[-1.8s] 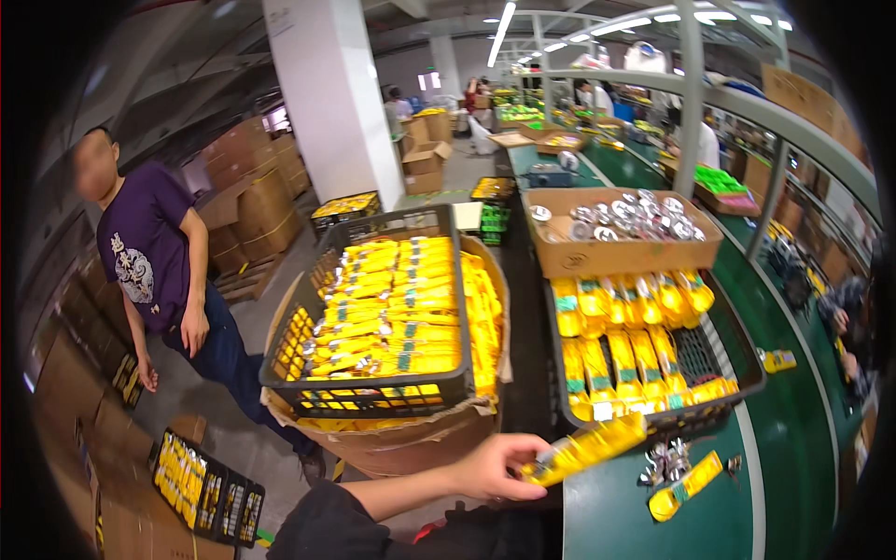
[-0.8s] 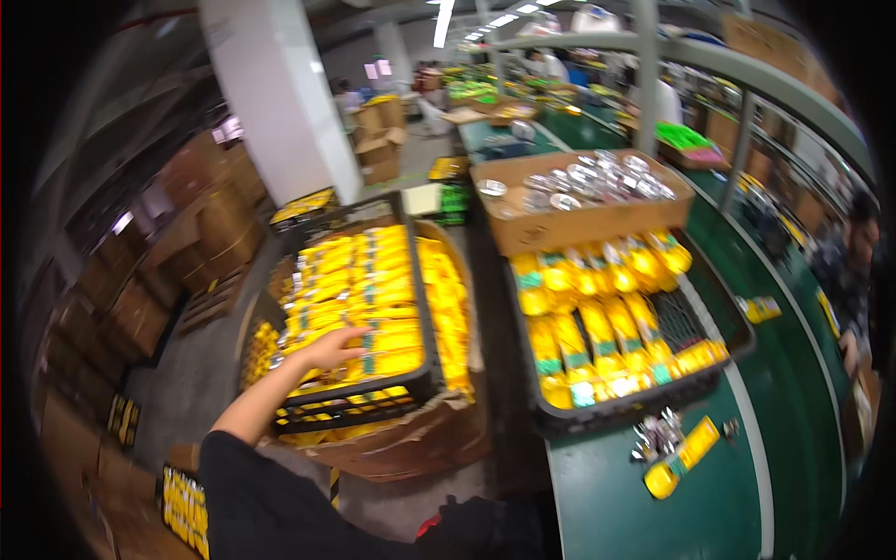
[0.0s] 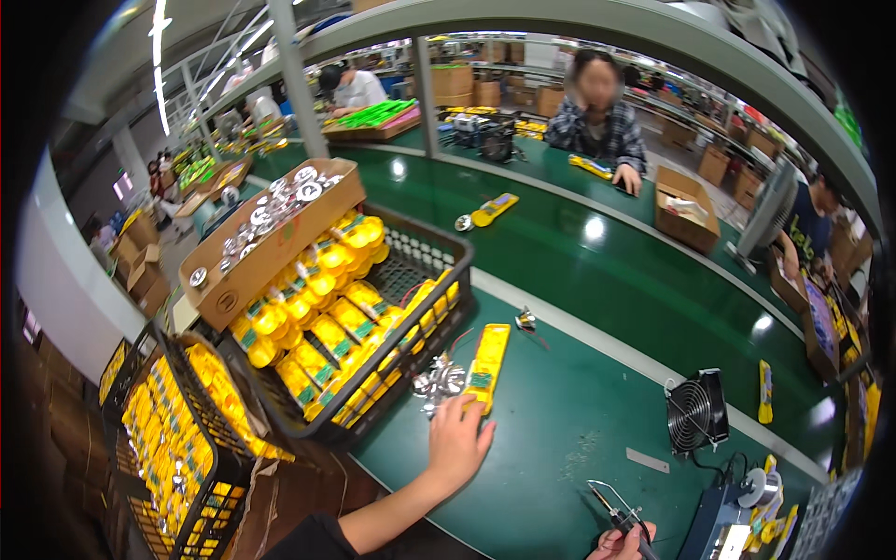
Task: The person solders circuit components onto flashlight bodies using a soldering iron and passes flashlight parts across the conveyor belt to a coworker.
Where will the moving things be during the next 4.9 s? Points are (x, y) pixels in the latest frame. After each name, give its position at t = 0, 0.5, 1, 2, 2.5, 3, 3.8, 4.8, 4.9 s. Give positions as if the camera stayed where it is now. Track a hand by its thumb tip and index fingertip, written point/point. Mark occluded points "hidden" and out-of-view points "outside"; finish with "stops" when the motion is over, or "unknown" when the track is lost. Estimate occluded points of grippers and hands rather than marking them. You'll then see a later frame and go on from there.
yellow flashlight body with circuit board: (486, 368) (492, 366) (550, 461) (570, 467) stops
yellow flashlight body with blue battery: (764, 392) (764, 392) (764, 392) (764, 392) (747, 388) (722, 309) (479, 481) (534, 456) (534, 456)
silver reflector with wires: (525, 321) (525, 321) (525, 321) (525, 321) (525, 321) (525, 321) (525, 321) (516, 426) (513, 426)
soldering iron with gray handle: (627, 529) (626, 529) (627, 530) (620, 534) (608, 519) (595, 505) (630, 517) (645, 535) (644, 535)
left hand: (491, 427)/(483, 408) (475, 402)/(473, 398) (510, 465)/(510, 458) (687, 381)/(688, 377) (738, 425)/(736, 420) (716, 304)/(704, 307) (444, 505)/(428, 504) (532, 404)/(523, 401) (529, 405)/(521, 408)
right hand: (634, 526)/(632, 524) (631, 526)/(622, 522) (632, 531)/(629, 529) (623, 527)/(621, 532) (610, 522)/(604, 530) (601, 523)/(597, 531) (640, 528)/(641, 526) (658, 534)/(649, 535) (657, 534)/(648, 536)

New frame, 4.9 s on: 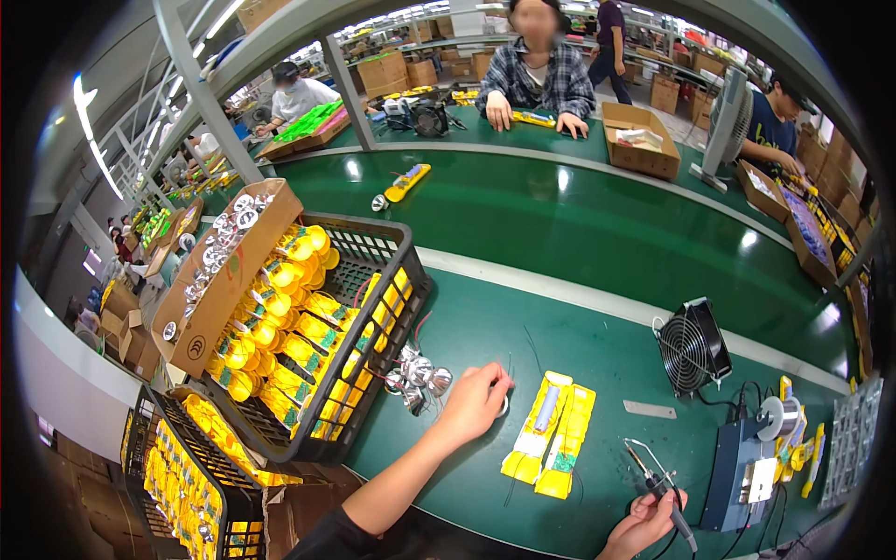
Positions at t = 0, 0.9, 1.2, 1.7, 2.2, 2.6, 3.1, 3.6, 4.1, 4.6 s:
silver reflector with wires: (501, 405) hidden hidden (471, 476) (466, 477) (461, 477) (461, 479) hidden hidden hidden
soldering iron with gray handle: (662, 493) (656, 485) (658, 486) (667, 471) (648, 468) (645, 467) (642, 467) (648, 459) (642, 441) (633, 437)
left hand: (509, 381)/(503, 386) (458, 450)/(464, 447) (463, 450)/(468, 443) (491, 468)/(485, 466) (488, 467)/(479, 469) (479, 466)/(470, 469) (483, 467)/(473, 471) (489, 328)/(481, 337) (507, 360)/(496, 363) (512, 373)/(502, 373)
right hand: (676, 490)/(667, 492) (667, 492)/(660, 487) (668, 488)/(666, 485) (675, 470)/(675, 466) (651, 464)/(657, 456) (650, 462)/(654, 458) (647, 462)/(652, 458) (658, 457)/(662, 455) (672, 454)/(671, 448) (671, 457)/(669, 451)

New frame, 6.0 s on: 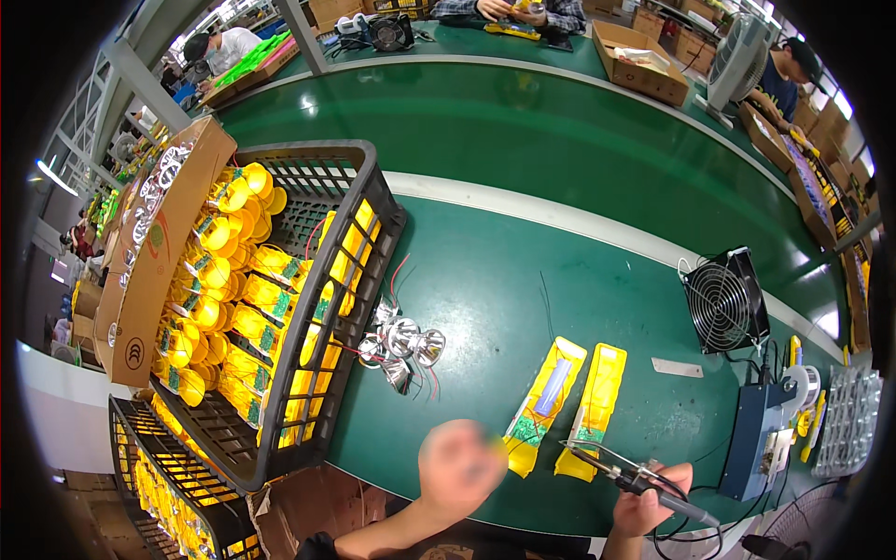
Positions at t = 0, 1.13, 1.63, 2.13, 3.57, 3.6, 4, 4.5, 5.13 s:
soldering iron with gray handle: (644, 486) (618, 470) (618, 470) hidden (636, 481) (637, 481) (652, 482) (641, 462) (634, 453)
left hand: (495, 455)/(487, 456) (506, 462)/(500, 461) (507, 461)/(501, 461) (506, 461)/(501, 461) (512, 460)/(512, 446) (512, 458)/(511, 444) (521, 448)/(516, 445) (526, 461)/(516, 436) (519, 453)/(502, 441)
right hand: (651, 492)/(659, 475) (612, 469)/(628, 459) (614, 469)/(628, 457) unknown

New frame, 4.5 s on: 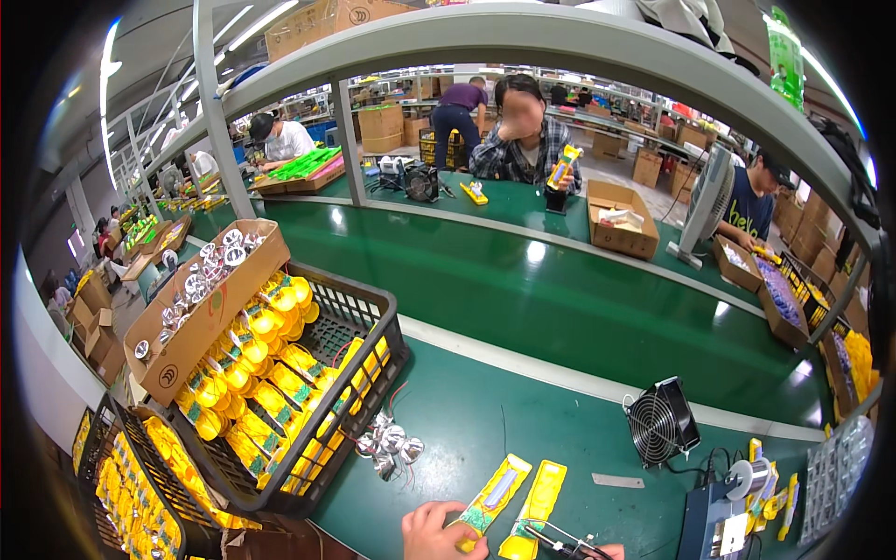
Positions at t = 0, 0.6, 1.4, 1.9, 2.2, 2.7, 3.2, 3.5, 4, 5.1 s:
soldering iron with gray handle: (580, 552) (575, 546) (590, 530) hidden hidden hidden hidden hidden hidden hidden
left hand: (478, 545)/(471, 525) (473, 540)/(460, 529) (482, 376)/(483, 358) (553, 230)/(543, 212) (501, 250)/(485, 231) (522, 214)/(525, 209) (543, 203)/(539, 199) (544, 202)/(539, 196) (553, 232)/(547, 217) (554, 249)/(554, 232)
right hand: (587, 557)/(590, 551) (589, 551)/(589, 549) (609, 536)/(606, 533) (629, 520)/(629, 511) outside (627, 551)/(629, 547) (631, 553)/(629, 551) (628, 559)/(626, 557) outside outside

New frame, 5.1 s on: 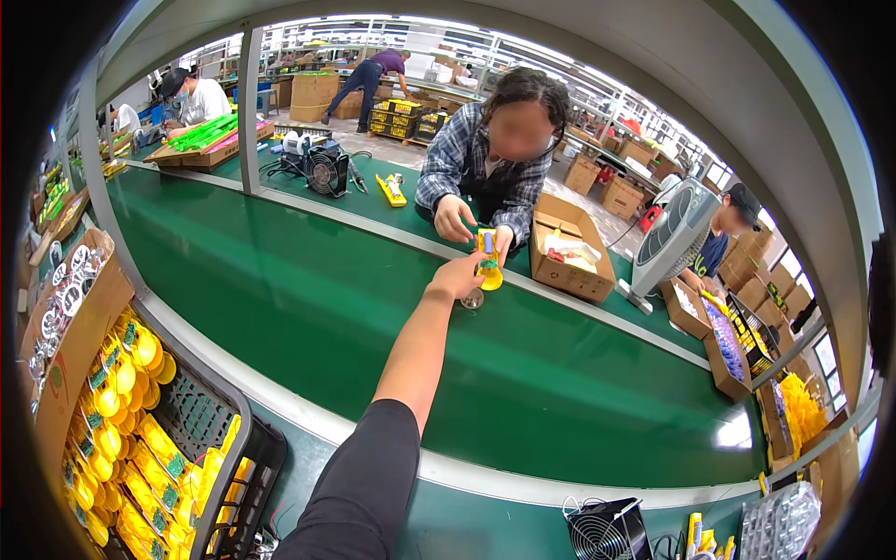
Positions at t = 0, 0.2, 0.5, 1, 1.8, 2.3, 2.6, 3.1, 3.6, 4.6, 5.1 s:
left hand: (539, 270)/(545, 244) (539, 270)/(543, 248) (534, 272)/(538, 249) (537, 272)/(544, 249) (528, 272)/(537, 250) (529, 267)/(545, 227) (531, 266)/(542, 233) (526, 266)/(534, 247) (528, 269)/(537, 251) (521, 264)/(525, 246) (500, 295)/(491, 291)

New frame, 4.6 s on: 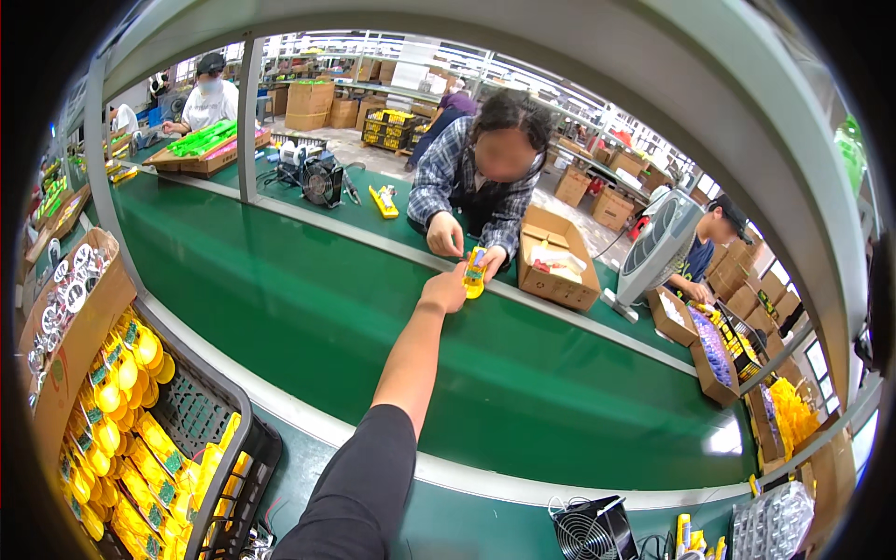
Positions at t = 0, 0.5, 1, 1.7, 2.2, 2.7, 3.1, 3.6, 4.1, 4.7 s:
left hand: (449, 284)/(451, 269) (427, 307)/(420, 307) (458, 372)/(439, 369) outside outside outside outside outside outside outside

